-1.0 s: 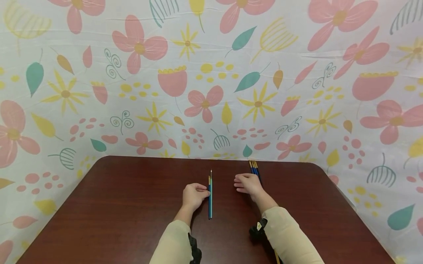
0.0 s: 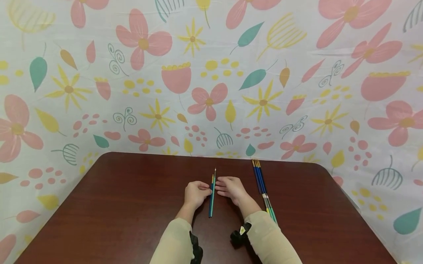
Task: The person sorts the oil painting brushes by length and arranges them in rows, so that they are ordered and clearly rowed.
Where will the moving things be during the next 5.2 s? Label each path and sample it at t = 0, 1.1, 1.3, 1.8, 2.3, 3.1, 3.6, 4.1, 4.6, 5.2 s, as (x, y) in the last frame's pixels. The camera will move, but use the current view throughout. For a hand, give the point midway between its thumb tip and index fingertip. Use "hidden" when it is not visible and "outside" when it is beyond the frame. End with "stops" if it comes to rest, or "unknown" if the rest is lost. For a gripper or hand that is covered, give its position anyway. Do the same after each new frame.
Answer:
green-handled paintbrush: (213, 193) (214, 193) (215, 193) (217, 193) (225, 195) (241, 198) (253, 201) (265, 205) (272, 211) (278, 216)
right hand: (226, 178) (218, 177) (218, 177) (222, 175) (228, 172) (245, 173) (257, 176) (269, 180) (275, 184) (280, 189)

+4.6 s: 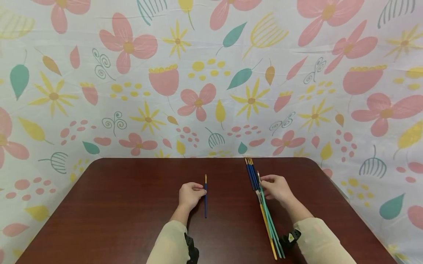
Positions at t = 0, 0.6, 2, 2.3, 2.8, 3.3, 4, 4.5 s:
green-handled paintbrush: (265, 206) (271, 211) (275, 221) stops
short blue paintbrush: (206, 196) (206, 196) (206, 196) (208, 196) (206, 194) (205, 194) (210, 190) (220, 188)
left hand: (212, 190) (212, 189) (212, 189) (213, 188) (216, 188) (213, 186) (217, 182) (227, 180)
right hand: (267, 180) (272, 185) (274, 199) stops

